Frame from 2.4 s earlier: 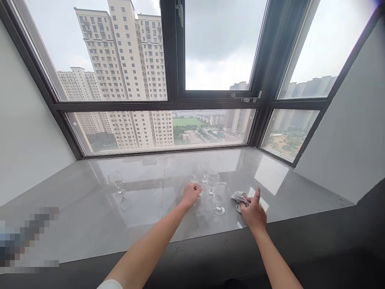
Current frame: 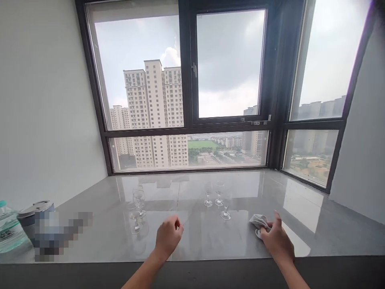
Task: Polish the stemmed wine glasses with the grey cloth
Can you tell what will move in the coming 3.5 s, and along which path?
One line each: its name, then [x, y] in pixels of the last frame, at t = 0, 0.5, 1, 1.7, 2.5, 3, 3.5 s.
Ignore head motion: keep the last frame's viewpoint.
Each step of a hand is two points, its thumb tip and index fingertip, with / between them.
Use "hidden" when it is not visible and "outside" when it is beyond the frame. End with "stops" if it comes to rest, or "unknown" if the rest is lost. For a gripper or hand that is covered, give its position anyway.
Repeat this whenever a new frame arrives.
stemmed wine glass: [226, 206] [226, 206] [226, 206] [227, 202] [149, 195] stops
left hand: [179, 225]/[177, 230] [161, 205]/[158, 203] [158, 210]/[157, 206] [233, 212]/[231, 207] [156, 200]/[154, 205] [176, 212]/[174, 209] [209, 204]/[206, 198]

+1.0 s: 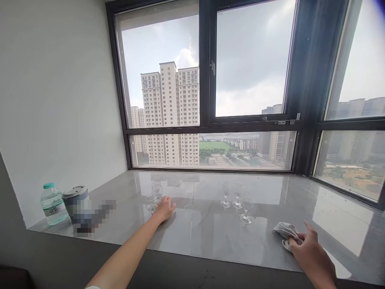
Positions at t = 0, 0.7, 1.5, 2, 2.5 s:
stemmed wine glass: [247, 209] [247, 205] [166, 190] stops
left hand: [174, 204]/[173, 201] [254, 215]/[251, 210] [172, 195]/[170, 199] [192, 209]/[190, 205] [226, 205]/[222, 198]
right hand: [291, 232]/[305, 222] [299, 235]/[305, 220] unknown

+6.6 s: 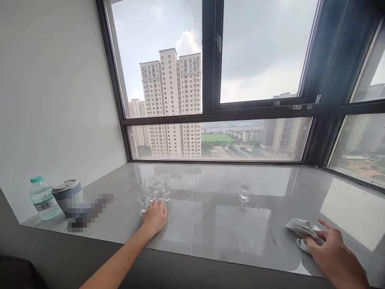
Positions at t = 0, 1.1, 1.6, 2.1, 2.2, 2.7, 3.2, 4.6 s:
grey cloth: hidden [298, 229] [287, 223] [278, 217] [265, 212] [228, 198] [210, 187] [210, 190]
stemmed wine glass: [244, 189] [207, 205] [157, 208] [155, 208] [157, 208] [190, 189] [189, 186] [203, 194]
left hand: [164, 209]/[162, 204] [209, 210]/[208, 215] [159, 216]/[160, 210] [157, 214]/[158, 220] [159, 214]/[156, 223] [189, 194]/[190, 198] [187, 194]/[189, 198] [202, 196]/[202, 205]

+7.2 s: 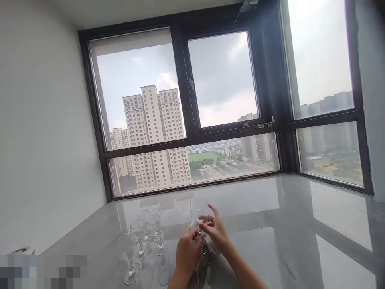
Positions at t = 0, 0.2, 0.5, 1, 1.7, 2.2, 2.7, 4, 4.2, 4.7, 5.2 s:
grey cloth: [199, 233] [206, 234] [206, 234] [206, 234] [204, 237] [206, 237] [200, 224] [209, 219] [211, 225] [214, 226] [209, 224]
stemmed wine glass: [159, 238] [159, 238] [159, 238] [159, 238] [159, 238] [171, 229] [193, 220] [198, 224] [199, 228] [206, 231] [204, 229]
stemmed wine glass: [202, 219] [211, 214] [218, 212] [243, 197] [241, 205] stops
left hand: [200, 235]/[200, 238] [200, 231]/[197, 221] [199, 232]/[198, 224] [198, 232]/[199, 233] [155, 240]/[146, 239] [173, 237]/[176, 236] [188, 235]/[193, 238] [189, 237]/[194, 233] [189, 238]/[196, 235] [194, 240]/[201, 237] [200, 239]/[204, 243]
right hand: [199, 221]/[207, 205] [210, 211]/[217, 203] [227, 205]/[240, 200] [238, 197]/[249, 191] [207, 237]/[201, 218] [210, 234]/[201, 213] [201, 228]/[203, 206] [215, 219]/[209, 206] [210, 219]/[209, 203] [210, 220]/[211, 212] [208, 222]/[205, 209]

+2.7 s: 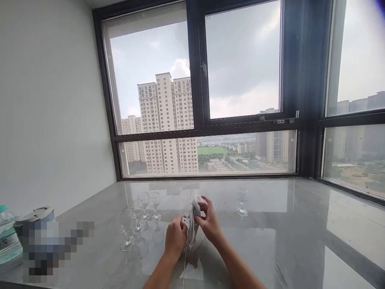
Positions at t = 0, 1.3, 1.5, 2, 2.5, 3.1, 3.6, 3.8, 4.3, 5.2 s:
grey cloth: [195, 215] [205, 212] [206, 218] [209, 219] [204, 217] [194, 220] [196, 229] [227, 230] stops
stemmed wine glass: [189, 210] [194, 215] [194, 219] [201, 223] [199, 220] [189, 219] [182, 206] [204, 206] [244, 205] [241, 205]
left hand: [183, 224]/[187, 227] [183, 225]/[189, 223] [183, 226]/[190, 224] [188, 229]/[195, 228] [193, 229]/[197, 233] [193, 222]/[193, 227] [186, 211]/[186, 212] [202, 214]/[205, 217] [97, 255]/[98, 244] [79, 242]/[71, 230]
right hand: [195, 219]/[201, 199] [210, 213]/[207, 200] [206, 213]/[207, 197] [206, 214]/[208, 205] [202, 215]/[202, 202] [195, 216]/[198, 207] [193, 220]/[202, 201] [201, 209]/[211, 192] [231, 199]/[254, 197] [225, 203]/[247, 203]

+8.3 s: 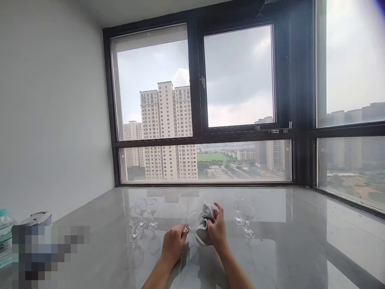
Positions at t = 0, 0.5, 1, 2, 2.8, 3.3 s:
grey cloth: [205, 225] [203, 221] [202, 223] [203, 222] [201, 222] [191, 229]
right hand: [209, 218]/[213, 203] [207, 217]/[213, 206] [204, 218]/[209, 206] [207, 216]/[214, 203] [205, 214]/[212, 203] [198, 219]/[202, 207]

